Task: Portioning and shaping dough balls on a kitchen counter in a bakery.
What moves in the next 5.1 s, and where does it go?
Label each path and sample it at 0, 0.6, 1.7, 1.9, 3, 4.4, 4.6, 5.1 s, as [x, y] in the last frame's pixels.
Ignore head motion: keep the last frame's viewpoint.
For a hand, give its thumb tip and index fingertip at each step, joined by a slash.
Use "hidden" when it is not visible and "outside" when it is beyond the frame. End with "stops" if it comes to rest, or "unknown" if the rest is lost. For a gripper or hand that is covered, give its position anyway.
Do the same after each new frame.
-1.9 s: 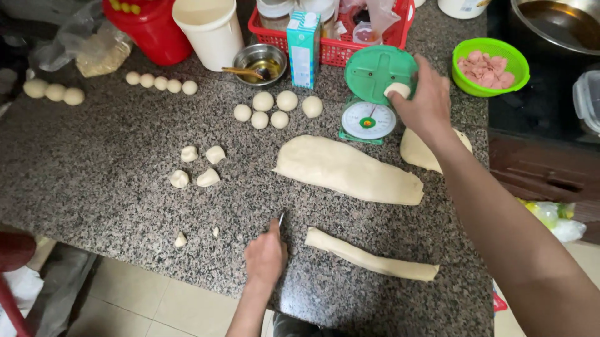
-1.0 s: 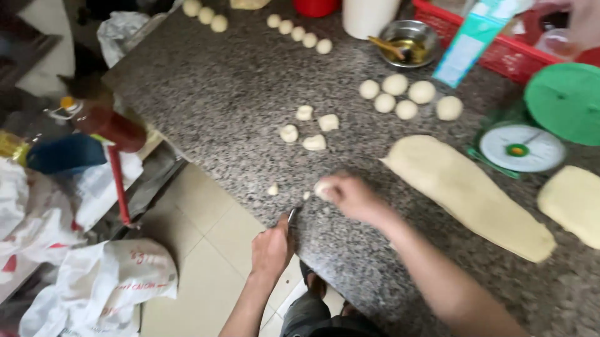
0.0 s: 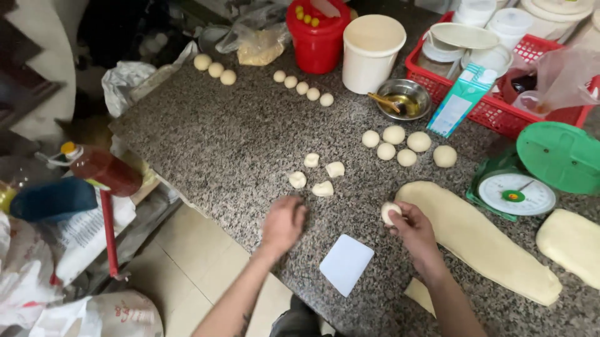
small dough piece: [391, 213] [343, 190] [272, 148] stops
small dough piece: [297, 179] [288, 190] [240, 118] [231, 134] [228, 111] [226, 117] [219, 132] [221, 126]
left hand: [303, 208]/[301, 202] [294, 197]/[297, 189] [255, 124]/[252, 129] [248, 143]/[242, 149] [245, 114]/[240, 123] [244, 122]/[236, 129] [234, 142]/[229, 144] [235, 131]/[231, 132]
right hand: [390, 210]/[395, 206] [341, 185]/[353, 185] [268, 147]/[278, 143] stops

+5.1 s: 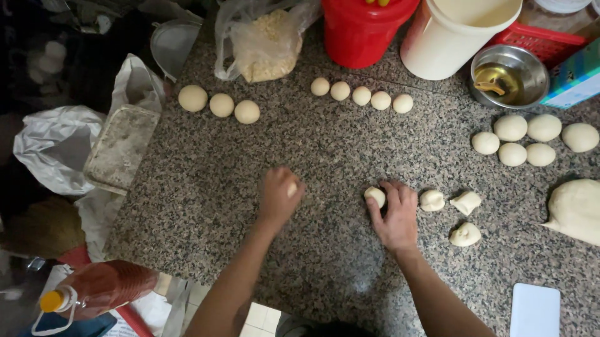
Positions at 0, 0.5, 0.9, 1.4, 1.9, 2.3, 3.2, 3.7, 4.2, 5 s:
small dough piece: [289, 189] [292, 180] [292, 189] [294, 184] [304, 199] [298, 192] [292, 213] [285, 233] [277, 232] [271, 249]
left hand: [302, 183]/[296, 186] [307, 169]/[301, 176] [307, 181]/[300, 188] [310, 175]/[303, 181] [323, 195]/[317, 199] [319, 186]/[309, 194] [315, 204]/[306, 208] [309, 233]/[301, 228] [289, 228]/[280, 220] [286, 256]/[264, 224]

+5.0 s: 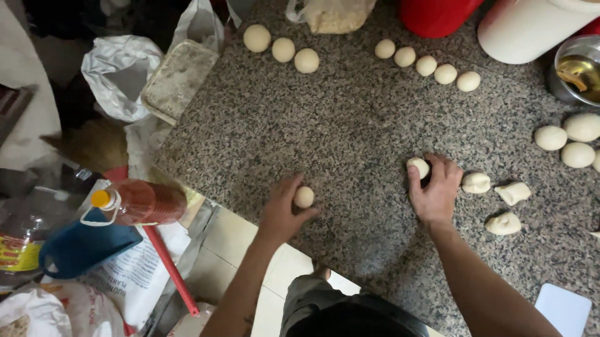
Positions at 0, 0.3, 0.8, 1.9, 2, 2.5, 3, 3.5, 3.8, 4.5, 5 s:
small dough piece: [417, 168] [418, 166] [418, 166] [417, 165] [416, 164] [368, 161] [360, 169] [347, 163] [363, 144] [341, 136] [341, 134]
small dough piece: [304, 197] [305, 201] [314, 176] [375, 60] stops
left hand: [316, 207]/[301, 173] [316, 214]/[312, 182] [321, 187]/[321, 154] [363, 108]/[358, 74] [352, 134]/[347, 106] [332, 166]/[327, 145] [385, 179]/[377, 173] [367, 167]/[358, 168] [385, 144]/[372, 152] [358, 130]/[349, 136] [359, 131]/[349, 133]
right hand: [408, 169]/[425, 157] [408, 167]/[423, 157] [412, 169]/[427, 157] [408, 166]/[424, 157] [410, 167]/[423, 158] [373, 160]/[372, 151] [409, 173]/[420, 152] [403, 172]/[418, 150] stops

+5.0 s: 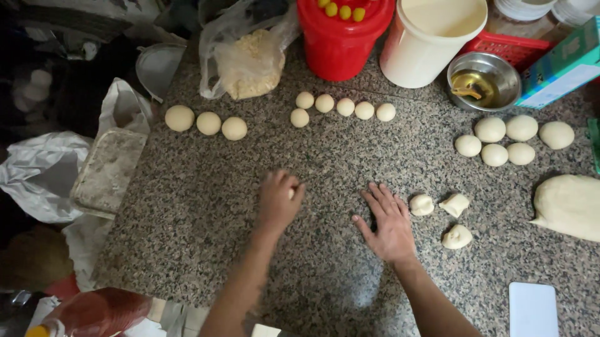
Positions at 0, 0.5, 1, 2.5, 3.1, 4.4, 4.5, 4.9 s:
small dough piece: [288, 193] [290, 196] [294, 209] [276, 220] [286, 213] [277, 224] [277, 241] [279, 241]
left hand: [304, 185]/[295, 190] [307, 189]/[300, 198] [312, 198]/[304, 214] [288, 211]/[282, 215] [307, 206]/[296, 214] [296, 209]/[288, 224] [303, 237]/[290, 244] [305, 237]/[294, 242]

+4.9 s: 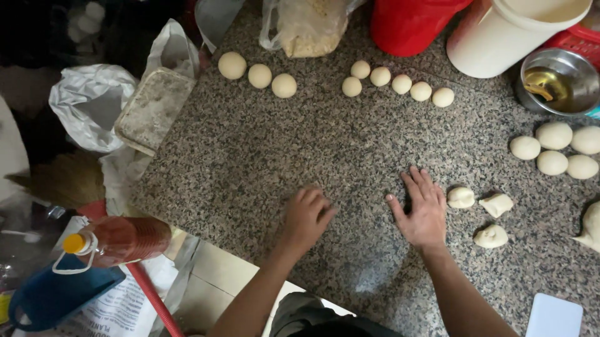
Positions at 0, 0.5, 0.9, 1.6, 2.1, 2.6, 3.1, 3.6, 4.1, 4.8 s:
small dough piece: [311, 206] [301, 211] [298, 212] [295, 224] [289, 228] [336, 159] [371, 90] stops
small dough piece: [460, 198] [460, 198] [460, 198] [460, 198] [460, 198] [460, 198] [460, 198] [460, 198] [450, 192] [344, 168]
left hand: [337, 208]/[325, 210] [324, 211]/[313, 208] [315, 213]/[306, 205] [310, 233]/[291, 203] [301, 238]/[291, 204] [342, 168]/[344, 137] [371, 98]/[389, 56] [349, 133]/[347, 101] [301, 180]/[295, 160] [366, 165]/[361, 163]
right hand: [386, 197]/[401, 174] [387, 195]/[403, 173] [385, 195]/[402, 174] [385, 194]/[402, 172] [386, 196]/[402, 173] [387, 198]/[405, 176] [384, 192]/[402, 168] [394, 193]/[409, 171] [453, 194]/[465, 190] [389, 176]/[402, 157]

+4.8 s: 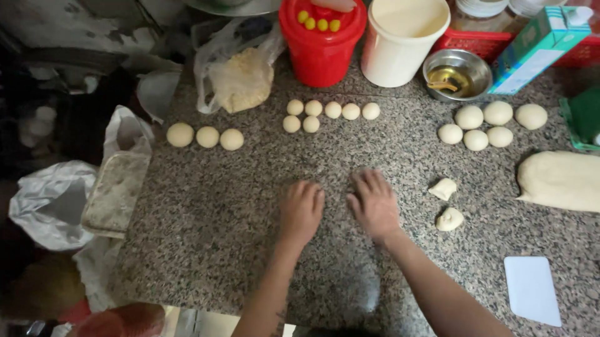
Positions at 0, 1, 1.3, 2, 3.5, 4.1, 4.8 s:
small dough piece: [305, 198] [294, 205] [274, 189] [293, 224] [274, 209] [285, 202] [282, 218]
left hand: [322, 191]/[319, 190] [306, 191]/[301, 205] [288, 176]/[286, 187] [310, 221]/[306, 225] [283, 200]/[279, 205] [300, 191]/[292, 207] [292, 211]/[286, 215]
right hand: [347, 195]/[353, 175] [362, 203]/[367, 181] stops

